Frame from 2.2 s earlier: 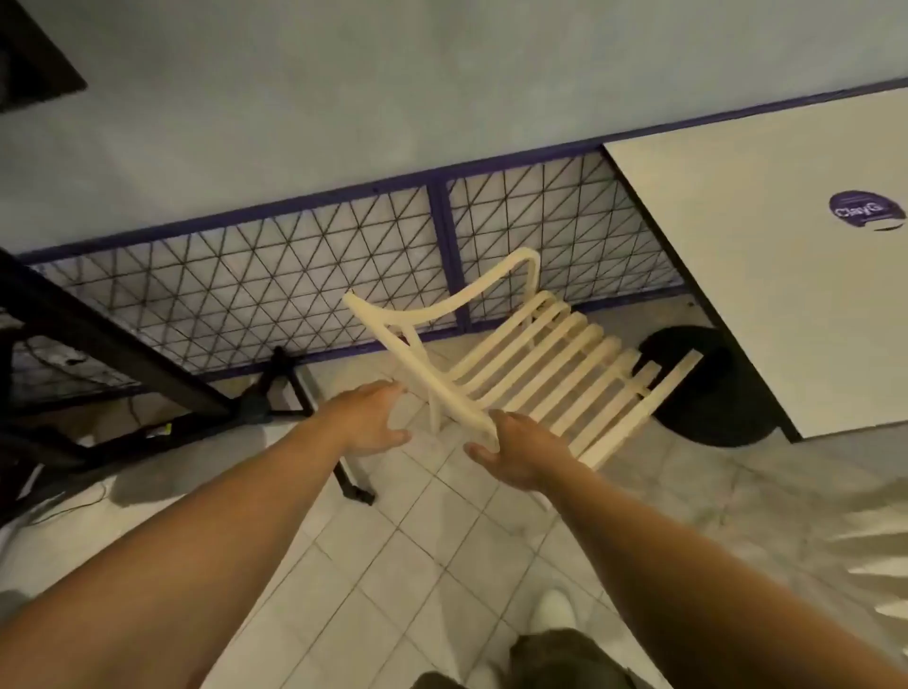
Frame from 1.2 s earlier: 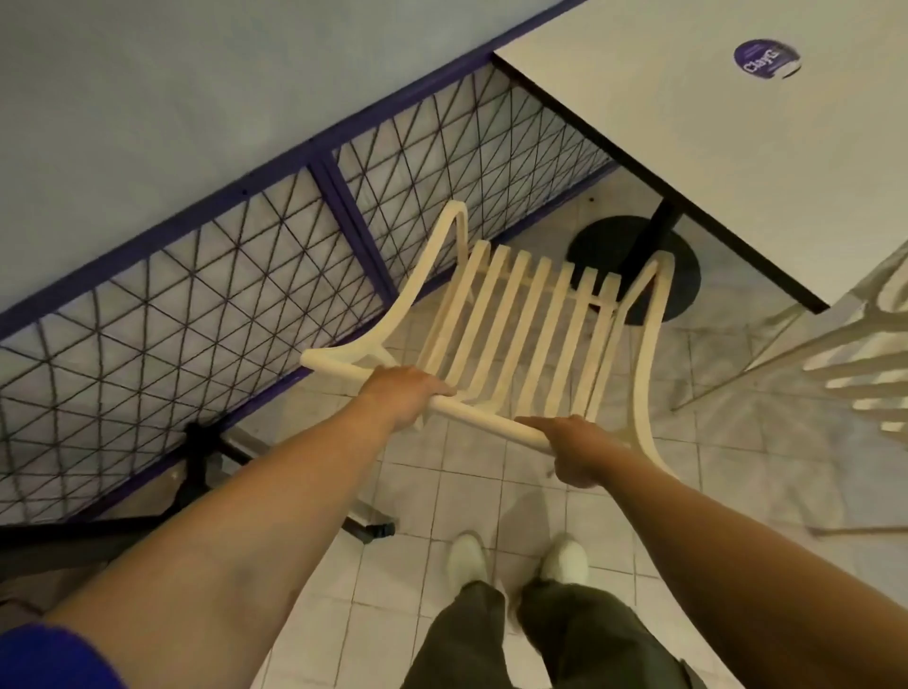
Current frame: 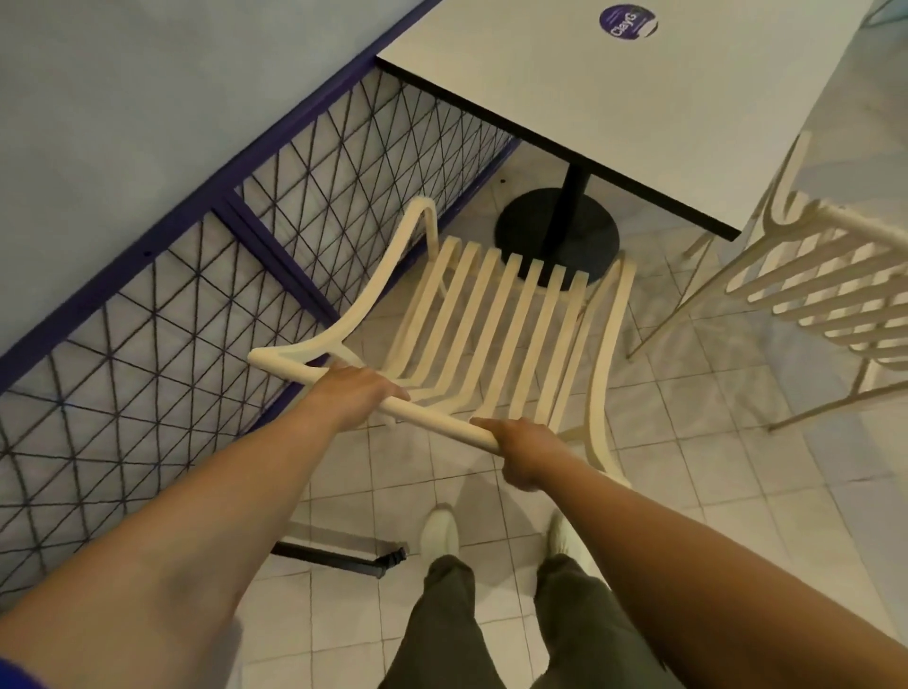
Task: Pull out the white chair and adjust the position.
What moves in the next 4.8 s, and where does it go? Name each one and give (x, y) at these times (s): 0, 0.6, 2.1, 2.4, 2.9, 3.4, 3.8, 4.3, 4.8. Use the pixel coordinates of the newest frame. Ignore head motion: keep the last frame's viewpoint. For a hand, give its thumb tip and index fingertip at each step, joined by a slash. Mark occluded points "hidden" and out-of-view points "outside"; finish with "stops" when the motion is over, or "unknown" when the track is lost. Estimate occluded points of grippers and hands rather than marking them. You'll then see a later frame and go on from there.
white slatted armchair: (475, 348) (466, 347) (443, 353) (445, 351) (437, 346) (444, 338) (443, 329) stops
left hand: (359, 398)/(410, 396) (347, 396)/(400, 391) (283, 364)/(344, 365) (283, 358)/(346, 365) (272, 350)/(340, 356) (344, 395)/(358, 361) (443, 419)/(445, 388) (721, 579)/(675, 511) (903, 584)/(835, 514)
right hand: (504, 462)/(466, 426) (530, 477)/(498, 444) (461, 484)/(437, 425) (459, 480)/(436, 425) (455, 468)/(432, 419) (406, 440)/(426, 409) (471, 426)/(496, 401) (757, 576)/(764, 539) outside

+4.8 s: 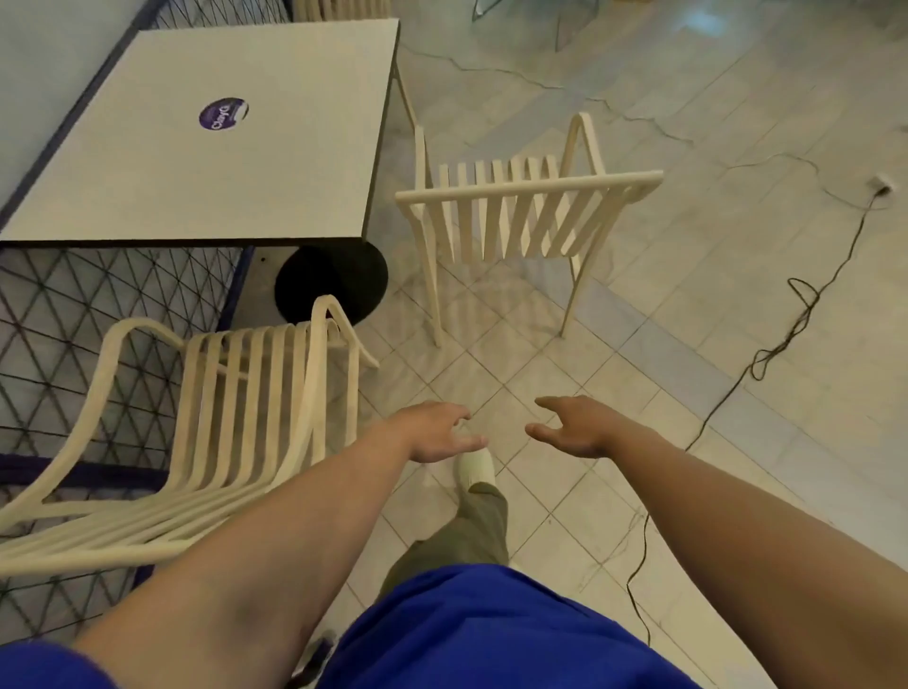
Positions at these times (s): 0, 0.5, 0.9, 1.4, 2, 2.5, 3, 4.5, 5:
white slatted armchair: (511, 220) (511, 220) (511, 220) (504, 218) (507, 230) (511, 224) (517, 216) (529, 210) (523, 210)
left hand: (489, 440)/(468, 411) (504, 270)/(485, 259) (513, 187)/(494, 168) (484, 211)/(489, 195) (461, 220)/(497, 204) (477, 218)/(512, 200) (534, 215)/(557, 187) (579, 199)/(587, 169) (614, 180)/(603, 155)
right hand: (525, 426)/(539, 395) (539, 273)/(550, 256) (537, 181)/(544, 155) (563, 209)/(538, 189) (572, 214)/(538, 202) (589, 199)/(550, 197) (629, 169)/(593, 176) (658, 142)/(619, 148) (652, 108)/(617, 122)

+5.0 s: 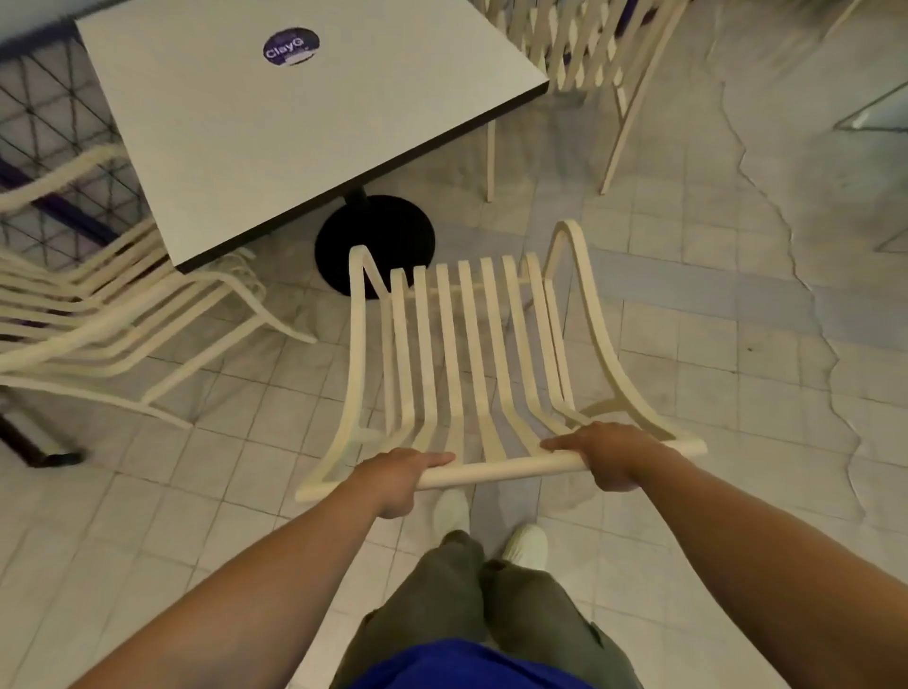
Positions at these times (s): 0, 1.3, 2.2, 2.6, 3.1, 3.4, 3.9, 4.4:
white slatted armchair: (475, 376) (476, 372) (478, 369) (484, 370) (482, 371) (483, 373) (475, 368) (472, 358)
left hand: (400, 489)/(454, 449) (474, 493)/(501, 440) (492, 492)/(517, 434) (523, 491)/(539, 430) (508, 500)/(534, 437) (505, 508)/(530, 442) (499, 499)/(517, 432) (574, 458)/(529, 416)
right hand: (595, 474)/(540, 435) (636, 422)/(579, 403) (658, 397)/(614, 387) (675, 377)/(630, 372) (682, 378)/(628, 370) (681, 387)/(626, 376) (671, 380)/(618, 373) (637, 404)/(597, 360)

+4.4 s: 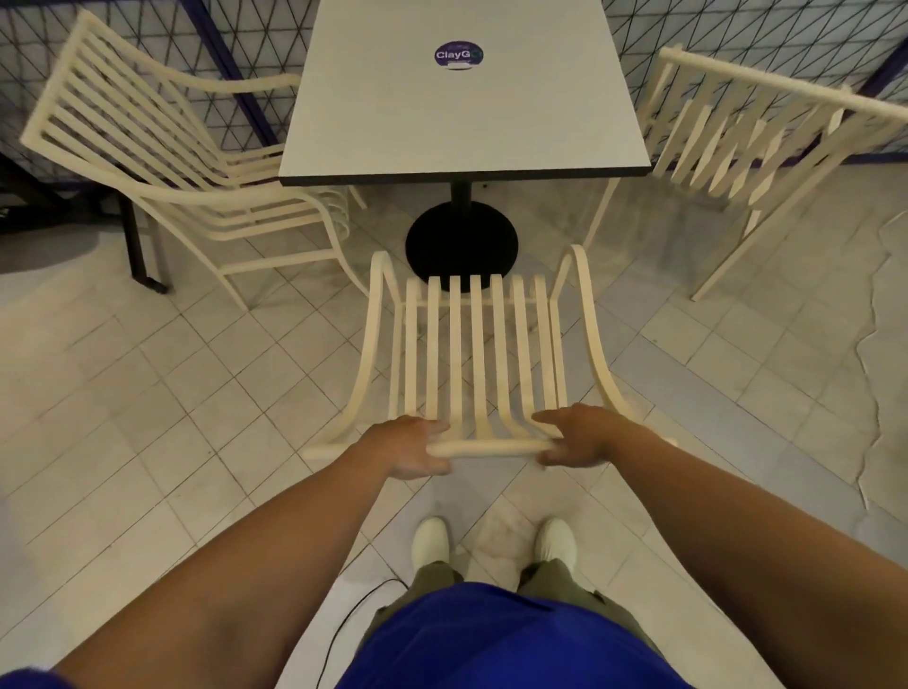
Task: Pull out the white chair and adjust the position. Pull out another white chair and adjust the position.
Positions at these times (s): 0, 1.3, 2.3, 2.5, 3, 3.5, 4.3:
white slatted armchair: (475, 372) (455, 324) stops
white slatted armchair: (728, 153) (728, 153) (728, 153) (728, 153) (728, 153) (740, 126) (703, 157)
left hand: (455, 464)/(449, 417) (838, 603)/(781, 531) outside/(886, 328) outside/(870, 280) outside/(852, 169) (801, 73)/(778, 54) (710, 95)/(733, 100)
right hand: (536, 456)/(533, 407) (859, 588)/(869, 538) outside outside outside (844, 84)/(840, 74) (802, 128)/(773, 115)

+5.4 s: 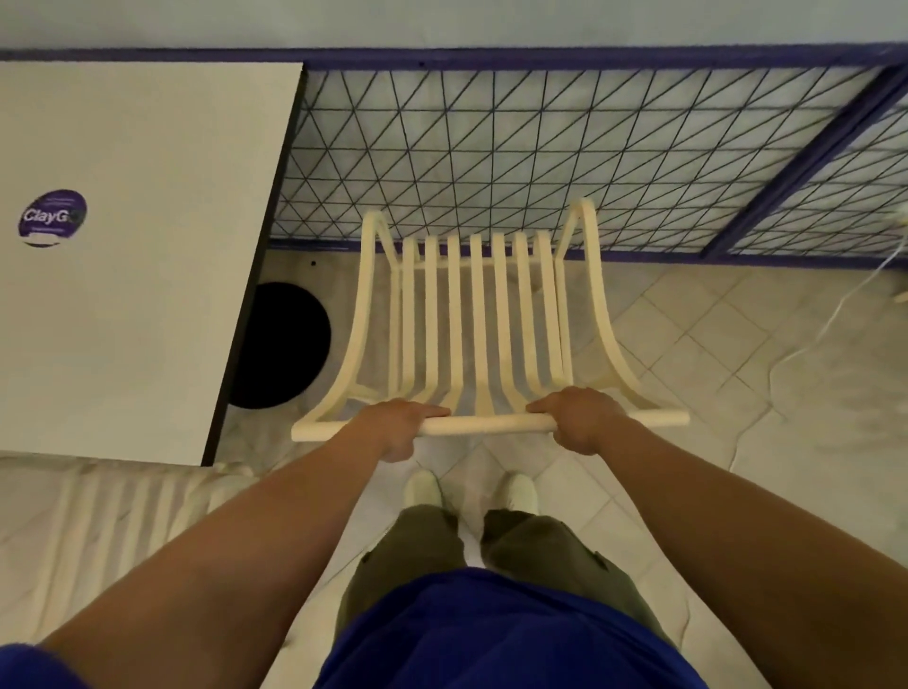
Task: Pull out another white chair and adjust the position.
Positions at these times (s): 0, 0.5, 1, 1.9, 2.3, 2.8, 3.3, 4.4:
left hand: (403, 437)/(447, 403) (396, 433)/(445, 406) (393, 438)/(445, 404) (475, 475)/(497, 419) (495, 482)/(507, 426) (503, 479)/(507, 426) (502, 481)/(514, 423) (584, 433)/(568, 378)
right hand: (558, 427)/(526, 401) (565, 428)/(528, 405) (576, 431)/(523, 400) (630, 373)/(565, 374) (632, 375)/(586, 372) (638, 374)/(585, 362) (640, 373)/(580, 374) (657, 286)/(604, 307)

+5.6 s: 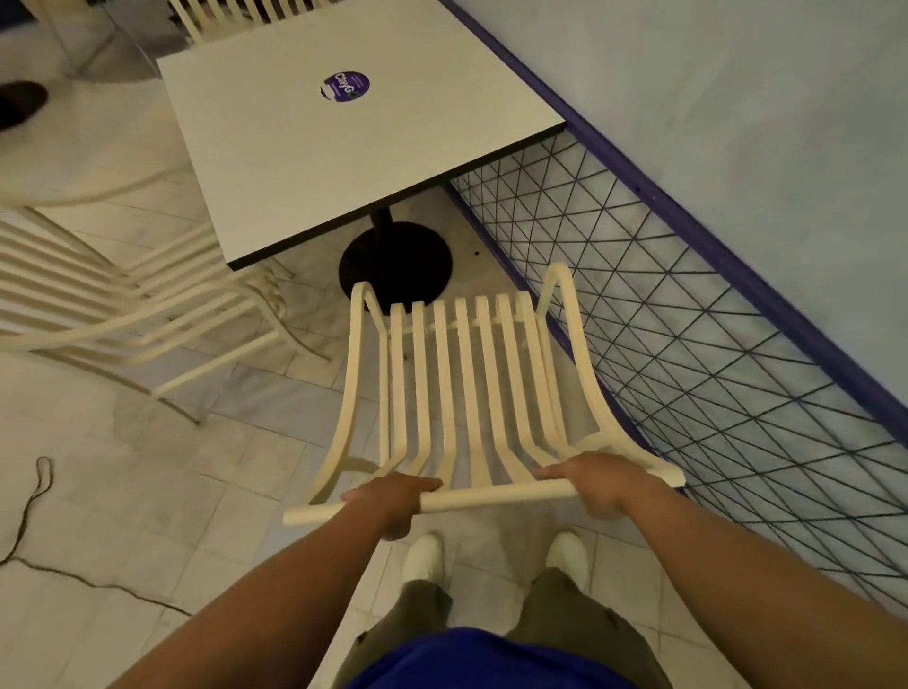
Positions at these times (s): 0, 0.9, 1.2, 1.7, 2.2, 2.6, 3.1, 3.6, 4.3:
white slatted armchair: (465, 405) (501, 398) (499, 402) (528, 394) (550, 376) (543, 376) (537, 365) (537, 362) (527, 334)
left hand: (398, 522)/(440, 477) (460, 521)/(492, 473) (459, 518)/(492, 470) (500, 521)/(526, 467) (546, 498)/(560, 444) (543, 495)/(555, 442) (522, 480)/(538, 428) (524, 483)/(537, 430) (512, 445)/(528, 397)
right hand: (588, 502)/(531, 467) (643, 459)/(601, 436) (648, 453)/(600, 434) (673, 433)/(621, 419) (701, 396)/(647, 389) (693, 404)/(643, 387) (677, 392)/(628, 379) (682, 389)/(628, 377) (668, 355)/(616, 347)

